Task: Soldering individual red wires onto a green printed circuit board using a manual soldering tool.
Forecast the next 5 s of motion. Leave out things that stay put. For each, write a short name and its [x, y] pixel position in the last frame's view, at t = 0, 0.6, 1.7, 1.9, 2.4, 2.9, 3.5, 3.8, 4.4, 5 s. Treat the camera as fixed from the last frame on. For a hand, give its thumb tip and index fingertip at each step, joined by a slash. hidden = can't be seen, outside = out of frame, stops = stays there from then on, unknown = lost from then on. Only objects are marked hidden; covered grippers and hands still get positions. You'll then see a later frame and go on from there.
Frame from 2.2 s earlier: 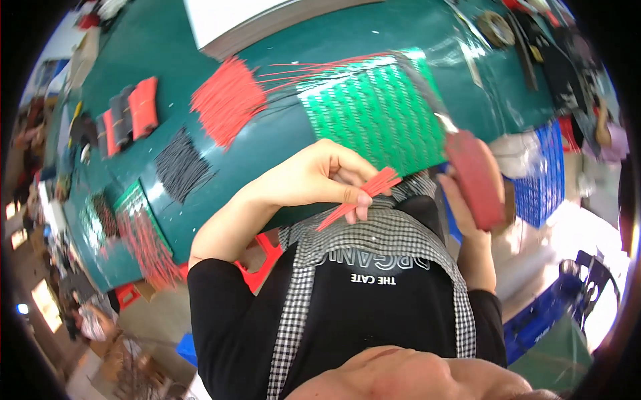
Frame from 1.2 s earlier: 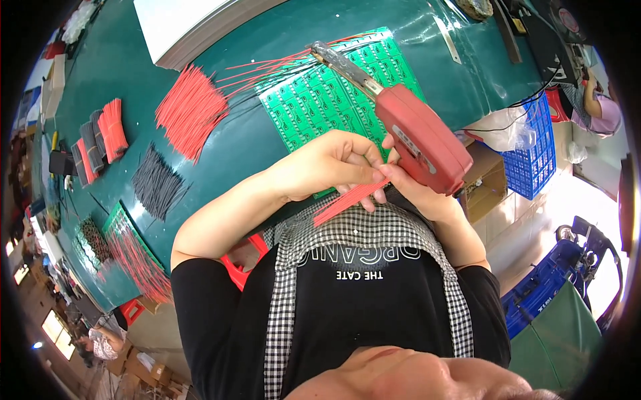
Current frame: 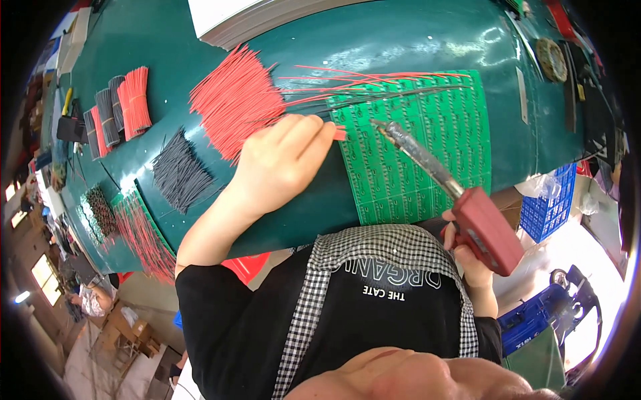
red soldering gun: [475, 213] [472, 202] [459, 204] [455, 201] [460, 202] [462, 198] [454, 194] [454, 196] [459, 195] [463, 197]
small bunch of red wires: [301, 132] [224, 104] [290, 137] [290, 138] [277, 127] [293, 136] [290, 134] [291, 132] [290, 133] [302, 129]
left hand: [318, 140]/[325, 125] [226, 106]/[227, 99] [320, 137]/[316, 136] [319, 138]/[315, 137] [298, 135]/[310, 116] [314, 145]/[328, 126] [315, 141]/[326, 125] [314, 140]/[326, 122] [316, 139]/[327, 123] [325, 136]/[340, 118]
right hand: [438, 243]/[462, 195] [449, 242]/[453, 196] [430, 235]/[431, 213] [427, 236]/[433, 202] [430, 232]/[437, 202] [429, 244]/[449, 188] [428, 240]/[439, 186] [424, 239]/[437, 196] [432, 231]/[438, 191] [436, 227]/[443, 191]

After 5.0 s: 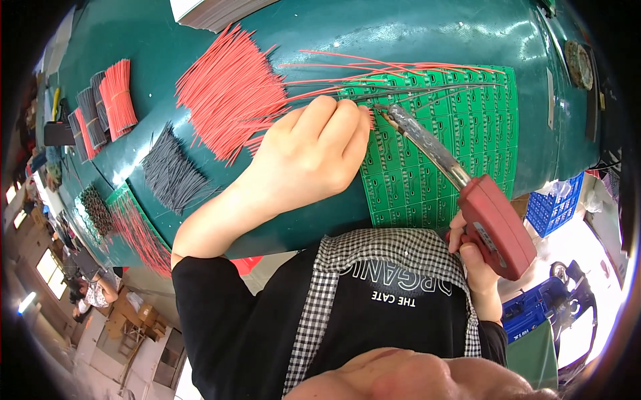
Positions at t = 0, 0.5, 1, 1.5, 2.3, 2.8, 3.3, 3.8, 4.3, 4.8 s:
red soldering gun: [483, 204] [478, 205] [487, 205] [492, 203] [508, 226] [567, 266] [520, 216] [533, 221] [531, 183] [545, 178]
small bunch of red wires: [309, 122] [307, 123] [308, 122] [322, 117] [321, 117] [336, 168] [354, 93] [337, 96] [329, 38] [365, 112]
left hand: [336, 130]/[354, 111] [336, 128]/[347, 113] [341, 125]/[346, 116] [352, 129]/[374, 109] [359, 122]/[373, 109] [420, 166]/[428, 160] [376, 108]/[390, 92] [395, 117]/[410, 105] [370, 41]/[378, 35] [417, 138]/[426, 126]
right hand: [452, 233]/[462, 195] [445, 249]/[465, 196] [452, 241]/[475, 191] [465, 252]/[482, 186] [480, 265]/[482, 209] [538, 296]/[547, 241] [499, 253]/[501, 199] [511, 252]/[510, 201] [532, 207]/[514, 159] [542, 208]/[527, 165]

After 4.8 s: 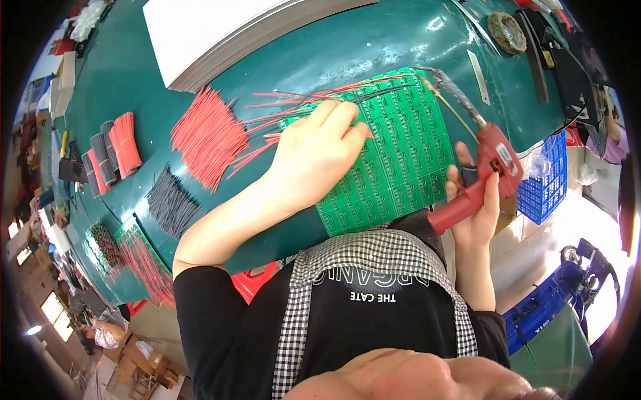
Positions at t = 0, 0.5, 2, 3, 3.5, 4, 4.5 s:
red soldering gun: [495, 152] [482, 151] [444, 192] [454, 185] [453, 192] stops
small bunch of red wires: [306, 135] [296, 93] [287, 145] [296, 139] stops
left hand: [351, 146]/[356, 135] [326, 90]/[330, 88] [315, 144]/[324, 129] [326, 141]/[339, 122] [330, 133]/[331, 126] stops
right hand: [500, 180]/[476, 147] [486, 170]/[463, 140] [418, 236]/[429, 193] [435, 229]/[446, 174] [427, 222]/[433, 188] [424, 239]/[439, 189] [423, 234]/[442, 184]

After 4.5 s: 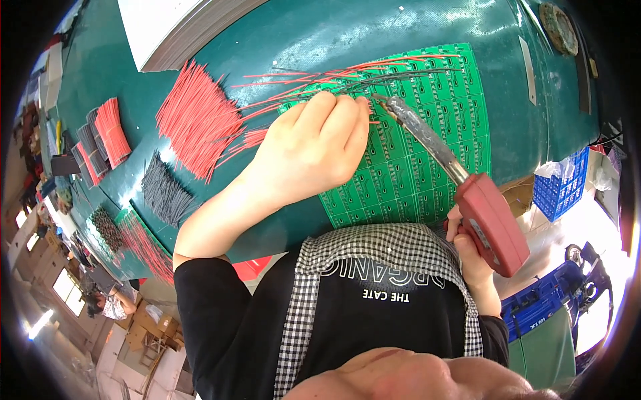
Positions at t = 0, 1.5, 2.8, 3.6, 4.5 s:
red soldering gun: [480, 201] [501, 195] [509, 193] [492, 191] [509, 189]
small bunch of red wires: [306, 125] [327, 119] [331, 109] [338, 106] [355, 101]
left hand: [345, 115]/[349, 106] [372, 113]/[382, 104] [370, 115]/[389, 91] [381, 112]/[398, 92] [393, 105]/[417, 85]
right hand: [441, 242]/[470, 185] [467, 238]/[491, 180] [482, 231]/[492, 181] [463, 230]/[484, 174] [486, 223]/[496, 175]

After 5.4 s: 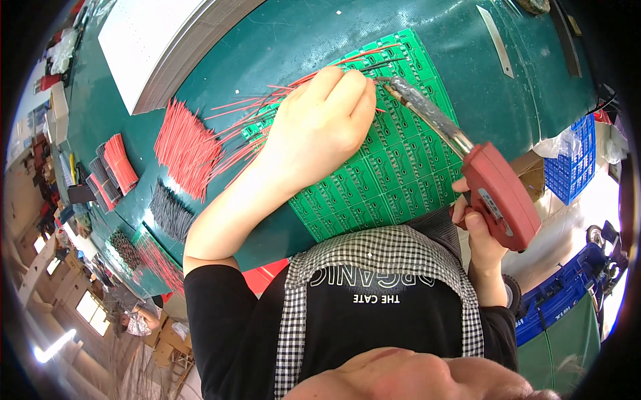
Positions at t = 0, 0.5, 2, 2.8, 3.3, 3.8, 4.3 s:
red soldering gun: [489, 173] [507, 170] [508, 165] [514, 167] [526, 193] [509, 194] [510, 206]
small bunch of red wires: [312, 110] [325, 101] [341, 83] hidden hidden hidden hidden
left hand: [358, 105]/[360, 91] [365, 96]/[383, 77] [384, 85]/[390, 76] unknown
right hand: [459, 215]/[476, 159] [480, 211]/[491, 160] [484, 205]/[491, 163] [482, 209]/[492, 160] [495, 229]/[509, 173] [481, 226]/[492, 180] [482, 230]/[498, 187]

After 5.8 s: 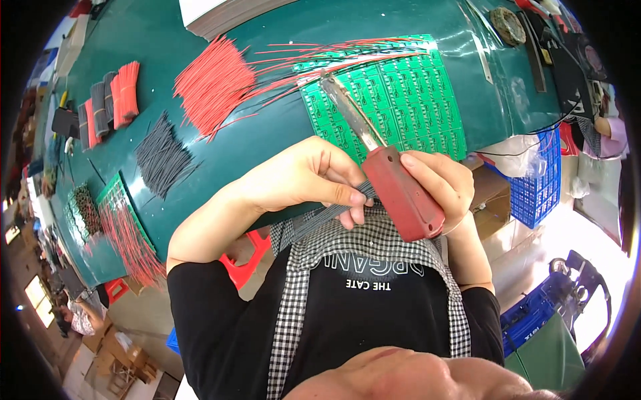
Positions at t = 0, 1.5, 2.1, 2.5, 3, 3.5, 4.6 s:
red soldering gun: [391, 175] [436, 162] [429, 156] [432, 154] [427, 153] [435, 154] [459, 163]
small bunch of black wires: [330, 212] [263, 106] [263, 107] [264, 107] [264, 106] [264, 106] [270, 101]
left hand: [359, 197]/[365, 199] [289, 119]/[301, 96] [288, 120]/[300, 96] [289, 120]/[301, 96] [290, 120]/[302, 94] [288, 120]/[301, 93] [293, 113]/[305, 89]
right hand: [408, 184]/[410, 152] [406, 204]/[413, 163] [402, 201]/[418, 149] [399, 202]/[419, 147] [402, 195]/[417, 145] [421, 192]/[424, 149] [439, 198]/[438, 159]

